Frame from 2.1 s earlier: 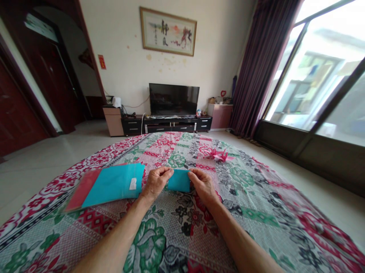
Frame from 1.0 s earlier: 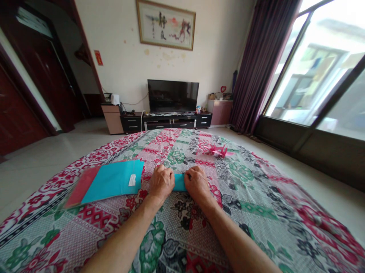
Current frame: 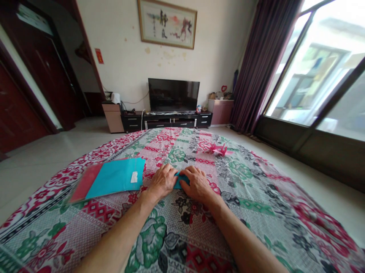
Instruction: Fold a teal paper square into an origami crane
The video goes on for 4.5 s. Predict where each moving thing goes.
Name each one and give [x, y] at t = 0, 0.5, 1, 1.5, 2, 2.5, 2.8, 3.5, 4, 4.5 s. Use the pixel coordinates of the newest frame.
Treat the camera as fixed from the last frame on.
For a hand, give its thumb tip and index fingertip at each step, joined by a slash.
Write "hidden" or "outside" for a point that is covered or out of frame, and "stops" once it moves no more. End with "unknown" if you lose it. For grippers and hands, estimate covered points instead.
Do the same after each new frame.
teal paper square: [180, 180] [179, 180] [178, 181] [178, 180] [178, 181] [179, 181] [179, 180] [179, 180] [182, 165] [179, 163]
left hand: [177, 176]/[178, 174] [178, 183]/[179, 176] [171, 184]/[179, 174] [175, 185]/[178, 176] [172, 185]/[178, 175] [172, 187]/[178, 175] [169, 186]/[178, 175] [167, 178]/[176, 169] [174, 164]/[171, 158] [183, 174]/[177, 155]
right hand: [182, 181]/[179, 175] [184, 184]/[179, 175] [184, 185]/[179, 175] [184, 184]/[179, 175] [178, 186]/[179, 176] [187, 186]/[181, 176] [190, 186]/[182, 176] [183, 178]/[183, 172] [188, 161]/[187, 160] [184, 161]/[186, 159]

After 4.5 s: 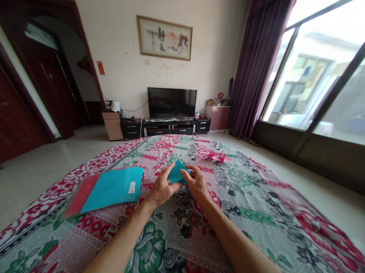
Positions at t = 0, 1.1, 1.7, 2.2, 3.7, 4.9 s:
teal paper square: [177, 172] [172, 166] [180, 164] [172, 171] [176, 174] [177, 163]
left hand: [181, 183]/[175, 163] [165, 166]/[165, 169] [169, 164]/[172, 175] [164, 169]/[164, 169] [159, 172]/[164, 165] [167, 163]/[164, 171]
right hand: [182, 169]/[184, 167] [183, 171]/[184, 164] [186, 169]/[187, 172] [185, 173]/[185, 176] [197, 175]/[189, 167] [194, 163]/[193, 169]

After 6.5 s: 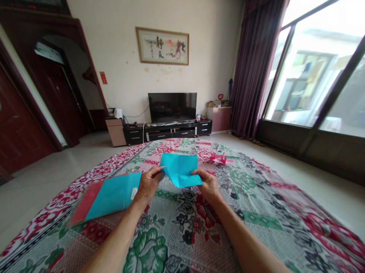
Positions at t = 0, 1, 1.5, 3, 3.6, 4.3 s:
teal paper square: [180, 170] [180, 170] [183, 177] [182, 186] [183, 183] [181, 174]
left hand: [165, 172]/[167, 168] [169, 174]/[168, 171] [171, 177]/[177, 173] [172, 186]/[175, 169] [170, 184]/[172, 181] [172, 175]/[167, 162]
right hand: [192, 179]/[191, 175] [191, 178]/[188, 178] [193, 179]/[188, 177] [191, 190]/[189, 166] [194, 190]/[190, 183] [190, 179]/[191, 176]

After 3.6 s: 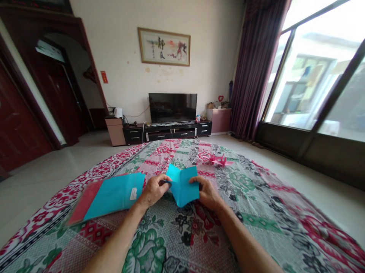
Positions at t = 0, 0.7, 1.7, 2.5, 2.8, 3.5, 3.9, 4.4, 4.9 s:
teal paper square: [182, 184] [181, 175] [177, 170] [179, 167] [179, 167] [180, 167] [179, 167] [179, 172] [179, 171]
left hand: [169, 184]/[172, 182] [172, 176]/[166, 163] [175, 177]/[174, 177] [177, 177]/[175, 177] [176, 177]/[175, 178] [177, 177]/[177, 177] [177, 178]/[176, 178] [177, 177]/[177, 179] [176, 179]/[176, 184]
right hand: [193, 191]/[189, 184] [189, 180]/[190, 177] [185, 179]/[186, 172] [183, 176]/[183, 180] [182, 176]/[181, 180] [182, 177]/[180, 178] [182, 177]/[180, 178] [184, 177]/[180, 180] [184, 180]/[182, 183]

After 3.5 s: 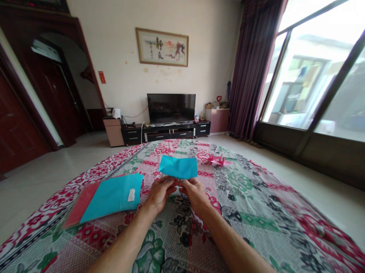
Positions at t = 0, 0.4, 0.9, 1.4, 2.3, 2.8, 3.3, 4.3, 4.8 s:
teal paper square: [178, 168] [178, 167] [178, 172] [178, 171] [177, 174] [179, 176] [182, 191] [189, 179] [182, 184]
left hand: [176, 178]/[175, 177] [175, 178]/[174, 179] [176, 177]/[176, 180] [174, 179]/[175, 184] [174, 182]/[176, 187] [174, 182]/[179, 182] [177, 185]/[179, 177] [179, 181]/[180, 177] [178, 180]/[178, 180]
right hand: [180, 178]/[178, 179] [180, 178]/[178, 179] [182, 177]/[178, 180] [183, 180]/[180, 184] [182, 182]/[178, 182] [182, 182]/[179, 185] [182, 182]/[178, 183] [179, 189]/[182, 190] [181, 182]/[178, 184]

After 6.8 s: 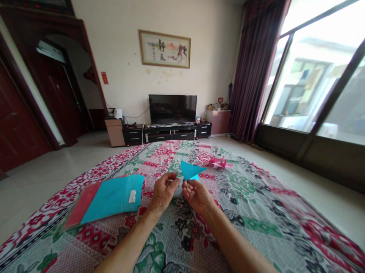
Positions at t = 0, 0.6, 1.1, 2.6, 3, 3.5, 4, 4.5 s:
teal paper square: [190, 171] [181, 171] [182, 170] [184, 175] [185, 174] stops
left hand: [180, 179]/[178, 176] [180, 178]/[178, 173] [176, 175]/[177, 174] [180, 180]/[181, 184] [179, 181]/[184, 181] [180, 180]/[180, 184] [179, 182]/[176, 167] [179, 188]/[182, 184]
right hand: [187, 180]/[190, 180] [183, 182]/[182, 181] [185, 179]/[185, 179] [188, 181]/[187, 186] unknown

